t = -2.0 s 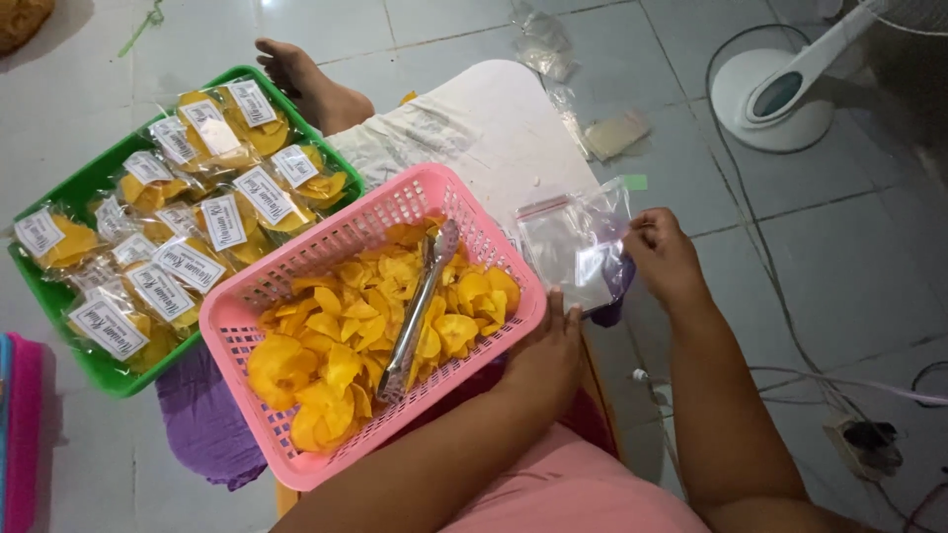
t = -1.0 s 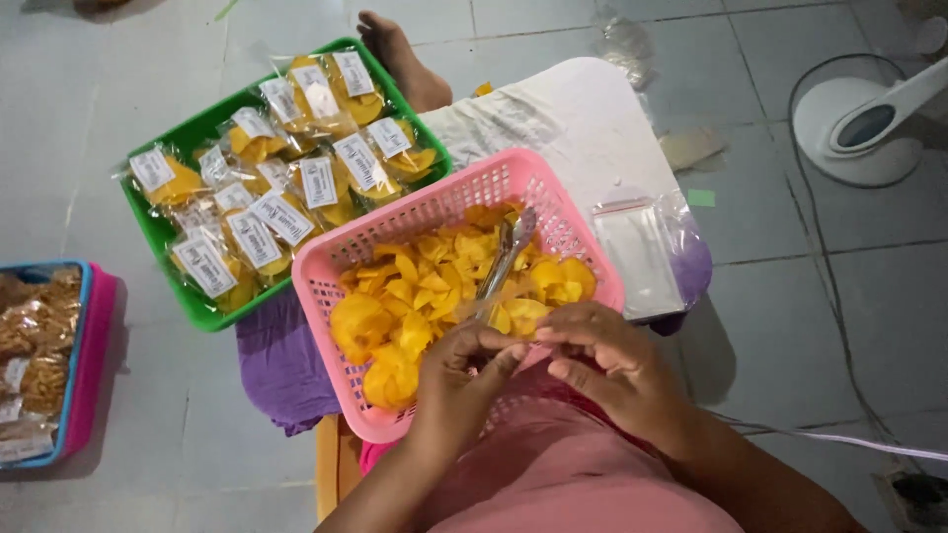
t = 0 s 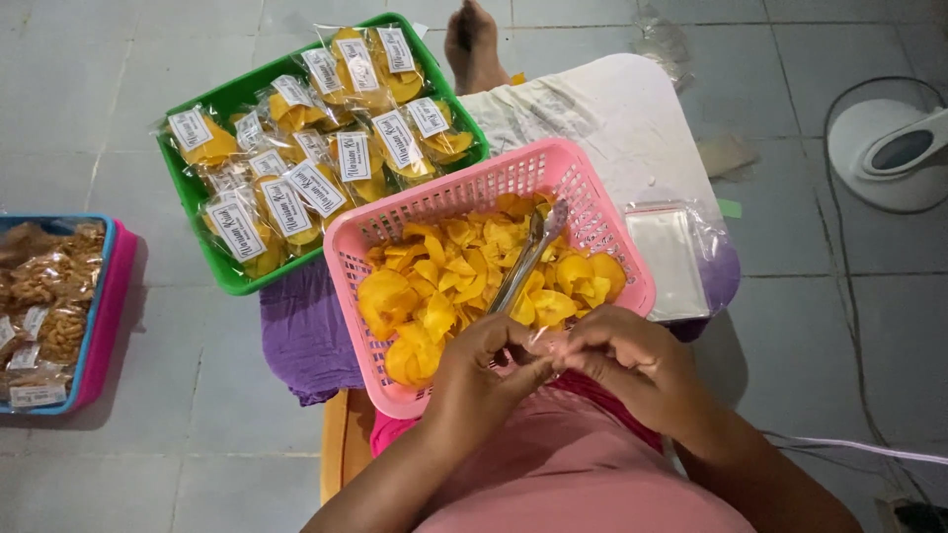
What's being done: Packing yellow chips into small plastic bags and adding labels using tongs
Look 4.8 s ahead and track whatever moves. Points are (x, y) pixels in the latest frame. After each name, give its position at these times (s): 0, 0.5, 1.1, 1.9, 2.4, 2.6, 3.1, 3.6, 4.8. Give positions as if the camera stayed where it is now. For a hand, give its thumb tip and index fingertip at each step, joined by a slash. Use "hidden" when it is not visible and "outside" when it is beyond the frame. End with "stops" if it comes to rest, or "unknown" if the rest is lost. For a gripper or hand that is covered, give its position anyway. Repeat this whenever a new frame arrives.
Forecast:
small clear plastic bag: (542, 338) (546, 332) (528, 328) (531, 330) (526, 328) (534, 317) (531, 318) (535, 317) (518, 326)
left hand: (554, 366)/(540, 355) (532, 360)/(525, 344) (534, 359)/(525, 320) (517, 335)/(512, 331) (503, 324)/(497, 340) (506, 328)/(498, 330) (498, 325)/(496, 323) (499, 332)/(489, 304) (464, 315)/(453, 323)
right hand: (573, 363)/(570, 354) (566, 369)/(568, 353) (553, 353)/(550, 339) (545, 357)/(540, 350) (564, 339)/(551, 335) (570, 337)/(559, 329) (558, 352)/(549, 317) (559, 334)/(546, 318) (556, 349)/(541, 352)

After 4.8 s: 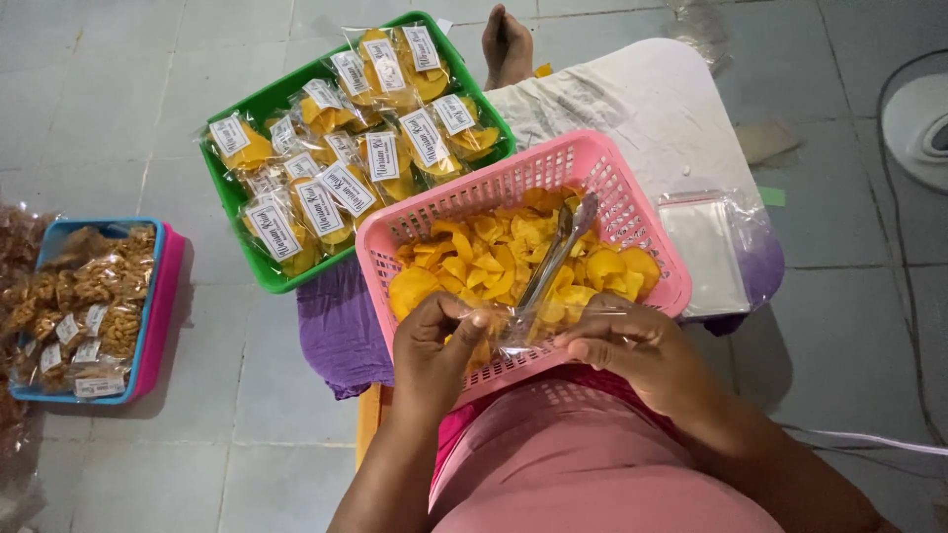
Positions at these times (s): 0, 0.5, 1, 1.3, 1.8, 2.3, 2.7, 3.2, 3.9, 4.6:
small clear plastic bag: (536, 326) (510, 329) (497, 340) (484, 349) (486, 320) (469, 325) (396, 309) (404, 305) (398, 311) (432, 302)
metal tongs: (552, 264) (552, 264) (552, 264) (552, 264) (552, 264) (552, 264) (552, 264) (526, 271) (651, 218) (749, 273)
left hand: (483, 315)/(472, 323) (459, 316)/(454, 259) (427, 302)/(445, 262) (429, 308)/(444, 258) (447, 305)/(452, 253) (437, 298)/(451, 253) (350, 292)/(358, 253) (354, 288)/(366, 253) (346, 289)/(360, 254) (389, 276)/(403, 243)
right hand: (574, 348)/(559, 352) (548, 360)/(530, 350) (538, 378)/(522, 351) (545, 382)/(511, 374) (544, 365)/(522, 330) (524, 365)/(511, 339) (554, 316)/(535, 302) (545, 298)/(537, 276) (623, 249)/(646, 211) (726, 293)/(762, 256)

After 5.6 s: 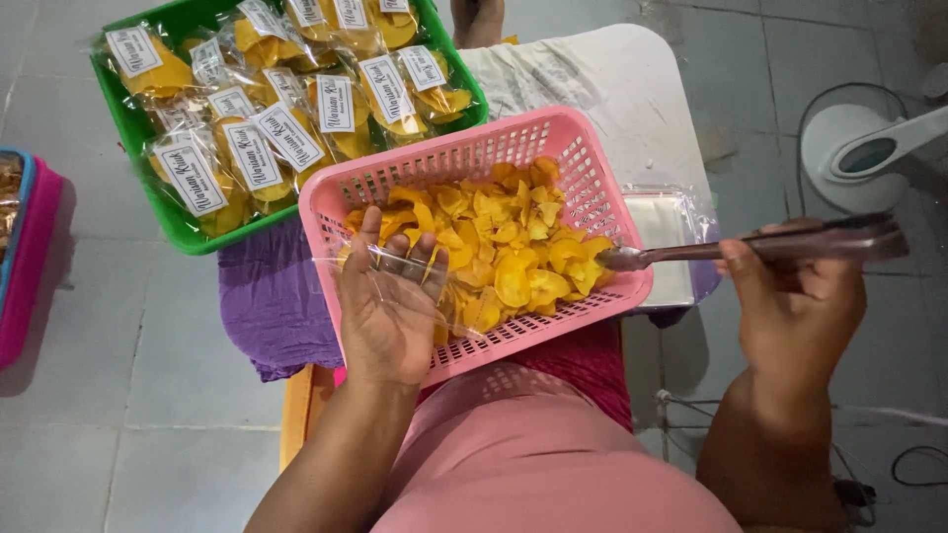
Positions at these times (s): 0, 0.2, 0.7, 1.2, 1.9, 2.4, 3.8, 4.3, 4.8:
small clear plastic bag: (400, 284) (397, 280) (401, 286) (399, 286) (400, 289) (409, 283) (397, 306) (414, 279) (420, 279)
metal tongs: (752, 247) (764, 240) (725, 244) (771, 241) (729, 240) (672, 292) (634, 264) (590, 279) (558, 272)
round yellow chip: hidden hidden hidden hidden hidden hidden (479, 312) (410, 274) (397, 271)
left hand: (357, 247)/(372, 210) (353, 247)/(369, 212) (354, 251)/(373, 214) (354, 252)/(373, 215) (353, 251)/(373, 213) (359, 247)/(380, 219) (363, 272)/(380, 218) (423, 267)/(427, 203) (418, 270)/(444, 216)
right hand: (727, 246)/(771, 232) (782, 235)/(829, 220) (673, 255)/(698, 242) (749, 236)/(794, 214) (703, 246)/(755, 218) (655, 321)/(684, 297) (660, 252)/(665, 239) (627, 278)/(637, 270) (597, 264)/(610, 262)

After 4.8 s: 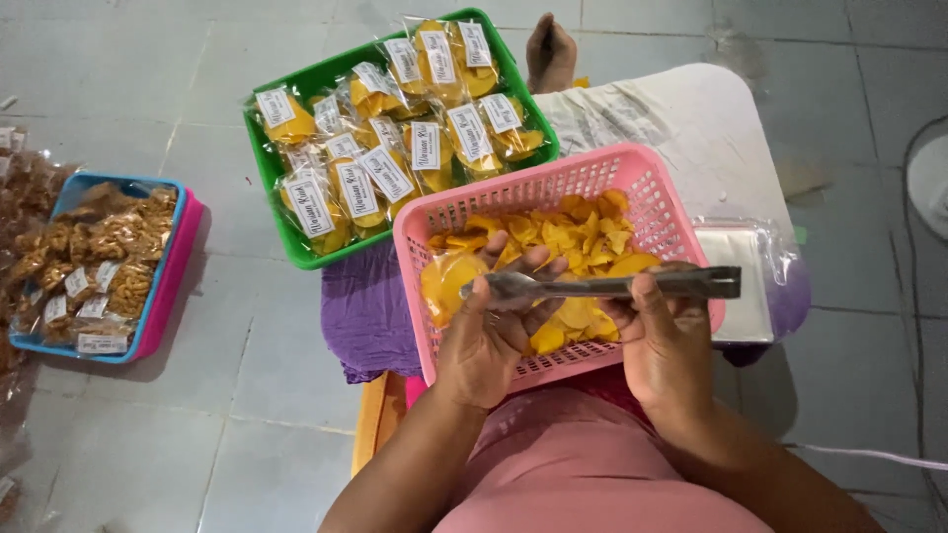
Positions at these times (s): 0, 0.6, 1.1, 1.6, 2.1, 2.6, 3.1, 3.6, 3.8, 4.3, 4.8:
small clear plastic bag: (477, 289) (485, 266) (486, 274) (485, 273) stops
metal tongs: (607, 286) (764, 298) (716, 296) (810, 290) (787, 312) (758, 281) (719, 335) (704, 319) (692, 300) (718, 290) (709, 309)
round yellow chip: (456, 281) (442, 260) (432, 273) (435, 273) (439, 274) (449, 273) (448, 270) (449, 268) (444, 277) stops
large yellow chip: hidden hidden (574, 295) (634, 263) (595, 264) (551, 272) (526, 264) (515, 270) (507, 272) (535, 262) (521, 268)
left hand: (475, 279)/(500, 233) (427, 260)/(453, 228) (446, 264)/(458, 229) (452, 265)/(461, 228) (466, 273)/(462, 229) (482, 271)/(490, 228) (502, 273)/(508, 236) (509, 277)/(503, 227) (515, 273)/(558, 250) (471, 274)/(517, 252) (479, 265)/(486, 246)
right hand: (647, 279)/(661, 278) (807, 304)/(853, 274) (715, 298)/(738, 279) (922, 303)/(933, 288) (786, 307)/(859, 299) (746, 271)/(803, 266) (700, 319)/(775, 315) (710, 306)/(759, 306) (716, 295)/(744, 293) (744, 287)/(777, 288) (716, 298)/(763, 302)

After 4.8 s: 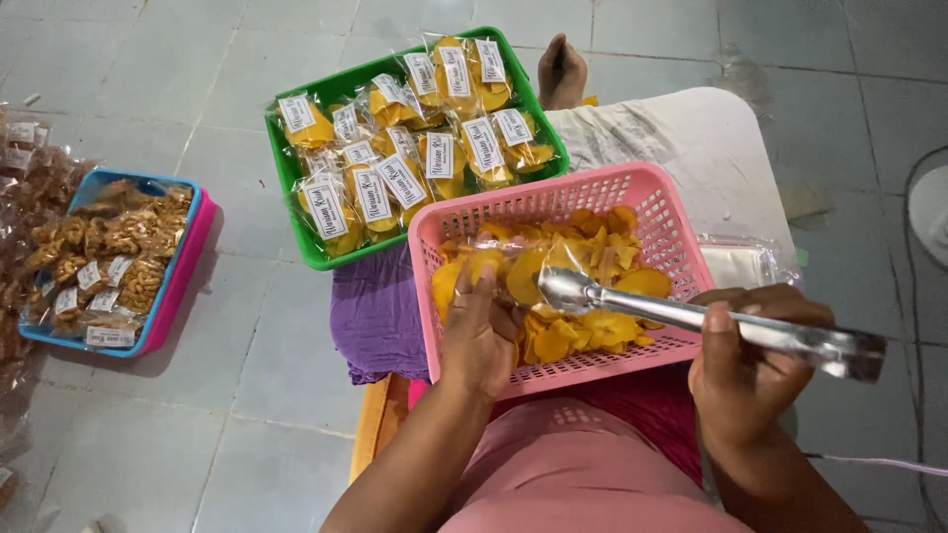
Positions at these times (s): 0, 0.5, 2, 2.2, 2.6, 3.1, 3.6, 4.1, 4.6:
metal tongs: (708, 321) (663, 334) (631, 395) (618, 386) (629, 376) (630, 373) (690, 323) (797, 288) (728, 267)
large yellow chip: (527, 277) (504, 267) (476, 256) (478, 256) (478, 257) (479, 259) (483, 255) (492, 270) (488, 274)
small yellow chip: hidden hidden hidden hidden hidden hidden (559, 280) (616, 273) (567, 297)
left hand: (485, 273)/(493, 255) (511, 279)/(520, 280) (451, 272)/(457, 263) (452, 272)/(458, 259) (453, 271)/(463, 257) (453, 272)/(467, 258) (458, 270)/(467, 257) (473, 277)/(483, 268) (483, 278)/(503, 273)
right hand: (715, 310)/(760, 316) (674, 332)/(708, 333) (623, 420)/(652, 409) (611, 415)/(636, 402) (619, 402)/(649, 389) (627, 402)/(634, 381) (692, 335)/(726, 322) (859, 289)/(890, 279) (770, 253)/(770, 243)

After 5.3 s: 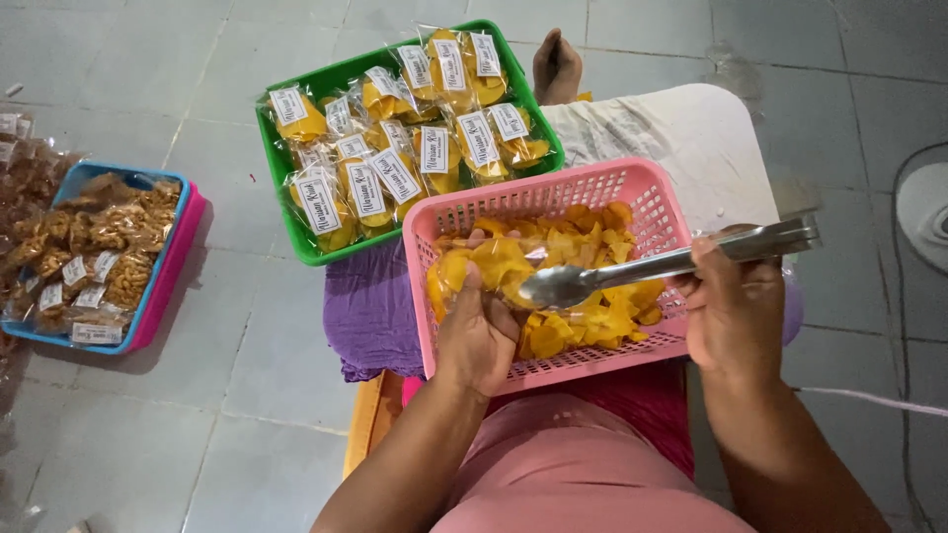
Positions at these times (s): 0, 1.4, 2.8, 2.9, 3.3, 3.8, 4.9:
metal tongs: (671, 264) (610, 380) (736, 323) (740, 320) (721, 258) (709, 246) (692, 240)
round yellow chip: (446, 277) (430, 266) stops
large yellow chip: (481, 262) (463, 250) stops
small yellow chip: (515, 286) (493, 268) stops
left hand: (468, 269)/(499, 252) (442, 261)/(473, 238) stops
right hand: (703, 251)/(718, 242) (597, 402)/(617, 387) (734, 329)/(776, 316) (736, 340)/(789, 322) (721, 280)/(773, 239) (717, 261)/(743, 206) (716, 247)/(730, 186)

